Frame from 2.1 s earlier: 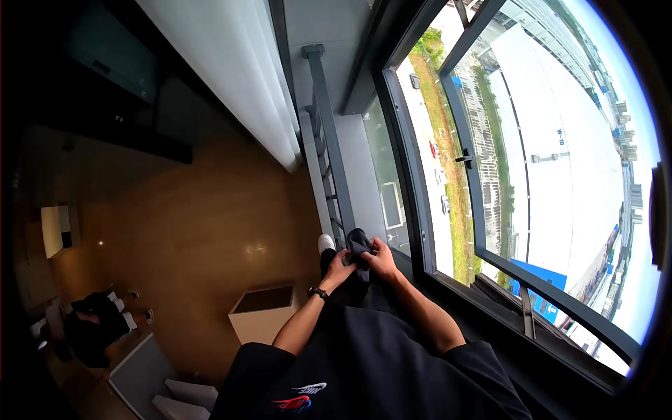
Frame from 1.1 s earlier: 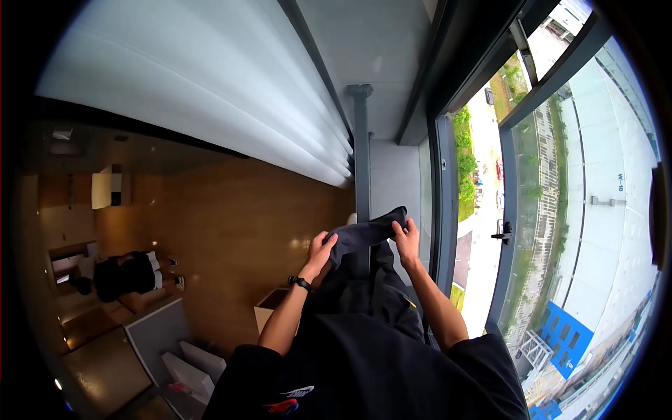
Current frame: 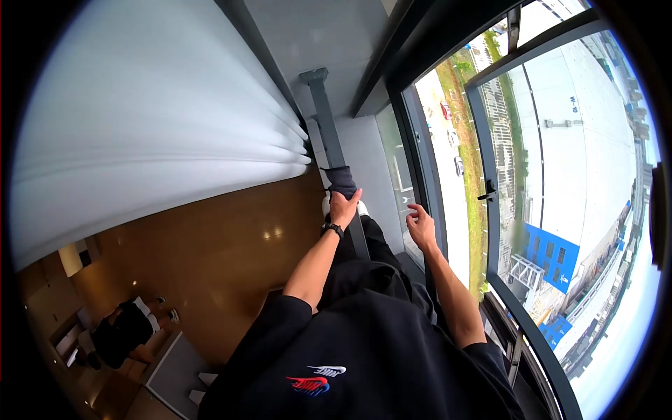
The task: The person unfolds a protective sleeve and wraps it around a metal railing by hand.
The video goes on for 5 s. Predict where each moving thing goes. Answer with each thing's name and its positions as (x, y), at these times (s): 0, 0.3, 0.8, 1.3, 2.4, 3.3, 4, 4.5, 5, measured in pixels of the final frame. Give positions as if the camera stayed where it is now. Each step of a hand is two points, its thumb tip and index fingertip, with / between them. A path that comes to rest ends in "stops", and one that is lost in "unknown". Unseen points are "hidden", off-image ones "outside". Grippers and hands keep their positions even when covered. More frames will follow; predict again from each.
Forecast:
dark gray and green cloth sleeve: (341, 181) (348, 169) (343, 178) (354, 220) (473, 236) (557, 246) (500, 245) (453, 245) (437, 237)
left hand: (361, 189)/(342, 188) (357, 183)/(337, 180) (357, 183)/(342, 183) (355, 235)/(338, 239) (423, 258)/(420, 247) (330, 234)/(329, 232) (363, 231)/(358, 228) (444, 222)/(448, 228) (446, 236)/(443, 226)
right hand: (409, 216)/(409, 206) (425, 255)/(425, 248) (408, 265)/(407, 258) (409, 260)/(407, 254) (488, 237)/(482, 227) (567, 250)/(568, 241) (512, 244)/(510, 238) (455, 246)/(454, 235) (445, 235)/(448, 225)

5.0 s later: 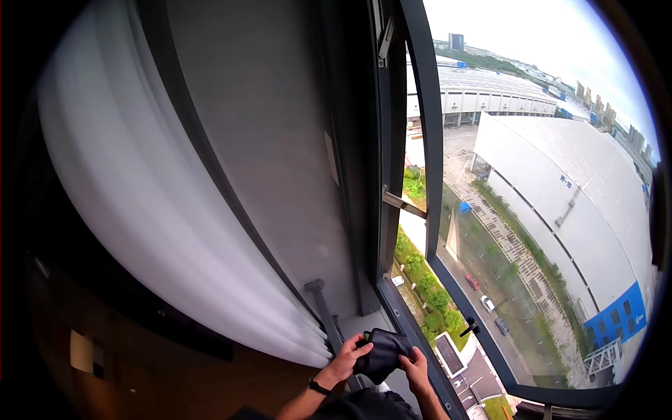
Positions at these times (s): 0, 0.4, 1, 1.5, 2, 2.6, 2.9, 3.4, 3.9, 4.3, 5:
dark gray and green cloth sleeve: (382, 354) (371, 353) (359, 360) (368, 353) (372, 366) (349, 364) (346, 353) (342, 357) stops
left hand: (372, 343)/(373, 341) (377, 355)/(377, 352) (322, 346)/(318, 342) (363, 372)/(362, 365) (336, 370)/(335, 373) (353, 382)/(342, 375) (354, 376)/(338, 370) (358, 388)/(349, 389) (347, 381)/(338, 370) (343, 360)/(337, 349) (338, 368)/(333, 364)
right hand: (399, 356)/(400, 350) (368, 369)/(373, 356) (395, 345)/(387, 348) (374, 348)/(367, 343) (392, 355)/(388, 349) (359, 366)/(359, 360) (350, 337)/(348, 330) (345, 380)/(343, 363) (351, 384)/(345, 368) stops

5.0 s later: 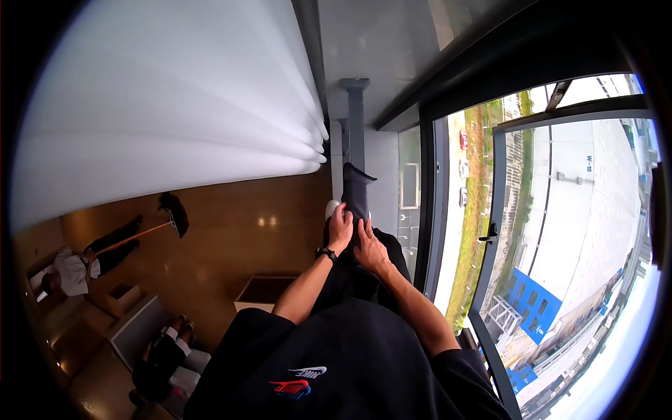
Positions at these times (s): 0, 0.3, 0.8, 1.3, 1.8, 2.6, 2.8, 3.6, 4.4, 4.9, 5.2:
dark gray and green cloth sleeve: (356, 193) (355, 200) (354, 202) (350, 188) (352, 214) (352, 215) (352, 203) (353, 224) (352, 233) (354, 225) (355, 222)
left hand: (349, 212)/(343, 201) (360, 239)/(348, 222) (365, 251)/(346, 235) (360, 231)/(347, 227) (358, 253)/(349, 247) (359, 250)/(352, 251) (359, 238)/(352, 240) (355, 255)/(347, 257) (347, 275)/(339, 268) (357, 291)/(347, 291) (366, 293)/(357, 296)
right hand: (356, 248)/(361, 219) (359, 215)/(356, 198) (355, 225)/(353, 194) (353, 210)/(352, 180) (357, 252)/(354, 220) (350, 246)/(355, 222) (350, 235)/(356, 210) (359, 252)/(358, 231) (358, 253)/(366, 242) (356, 250)/(367, 240) (356, 244)/(367, 240)

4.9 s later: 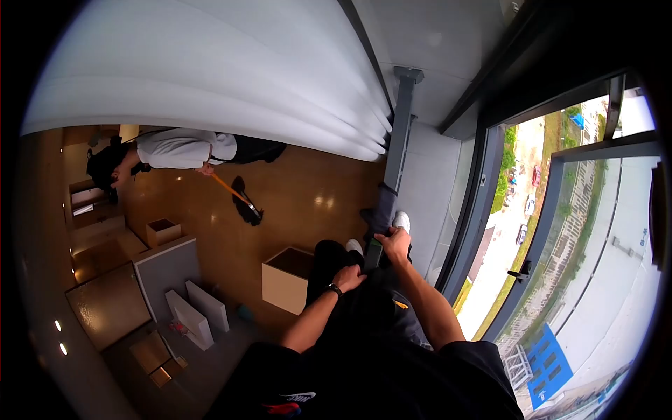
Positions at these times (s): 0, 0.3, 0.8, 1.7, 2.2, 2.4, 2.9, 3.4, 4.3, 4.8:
dark gray and green cloth sleeve: (382, 210) (385, 208) (386, 201) (390, 193) (390, 193) (387, 196) (382, 204) stops
left hand: (366, 277)/(358, 274) (376, 282)/(369, 285) (383, 284)/(375, 289) (378, 276)/(373, 284) (383, 277)/(377, 279) (380, 283)/(371, 285) (376, 285)/(370, 290) (377, 275)/(366, 268) (379, 281)/(371, 274) (379, 282)/(370, 274)
right hand: (376, 234)/(391, 229) (379, 229)/(392, 230) (379, 221)/(393, 222) (381, 216)/(395, 216) (380, 217)/(396, 212) (376, 221)/(392, 216) (372, 229)/(393, 214) stops

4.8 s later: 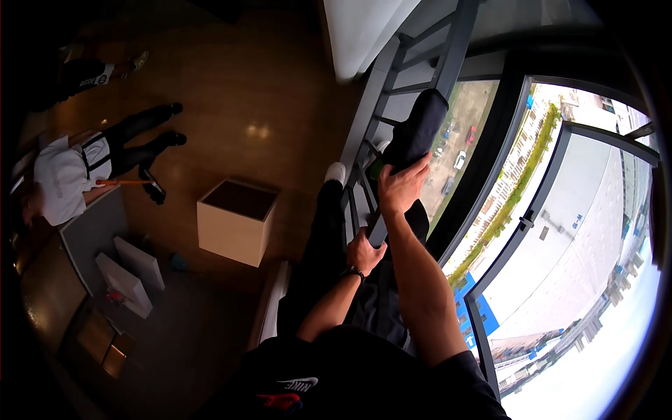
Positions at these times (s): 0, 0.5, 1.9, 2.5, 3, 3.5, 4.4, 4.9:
dark gray and green cloth sleeve: (415, 132) (414, 134) (422, 130) (422, 131) (420, 132) (417, 138) (409, 154) (402, 176)
right hand: (396, 164)/(433, 151) (395, 166)/(432, 154) (396, 167)/(434, 155) (397, 169)/(434, 156) (397, 170)/(434, 157) (397, 174)/(433, 162) (389, 190)/(427, 178) (380, 210)/(416, 197)

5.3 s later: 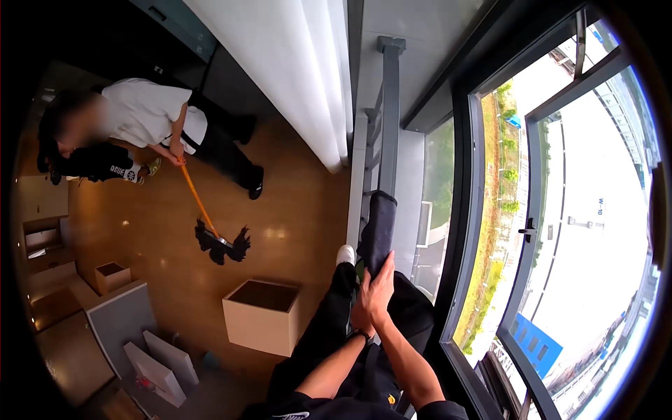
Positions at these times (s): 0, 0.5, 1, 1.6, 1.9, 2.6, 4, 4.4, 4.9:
dark gray and green cloth sleeve: (377, 232) (384, 167) (386, 200) (387, 205) (387, 197) (388, 192) (391, 187) (393, 162) (391, 167)
left hand: (383, 301)/(369, 285) (384, 294)/(371, 289) (388, 294)/(367, 287) (359, 272)/(359, 266) (387, 166)/(377, 159) (383, 139)/(380, 144) (405, 172)/(408, 161) (391, 169)/(378, 145) (379, 224)/(376, 217)
right hand: (368, 269)/(394, 251) (378, 194)/(397, 168) (375, 220)/(402, 199) (378, 223)/(405, 205) (375, 219)/(401, 200) (377, 218)/(402, 196) (371, 248)/(403, 233) (372, 251)/(393, 241) (372, 249)/(393, 242)

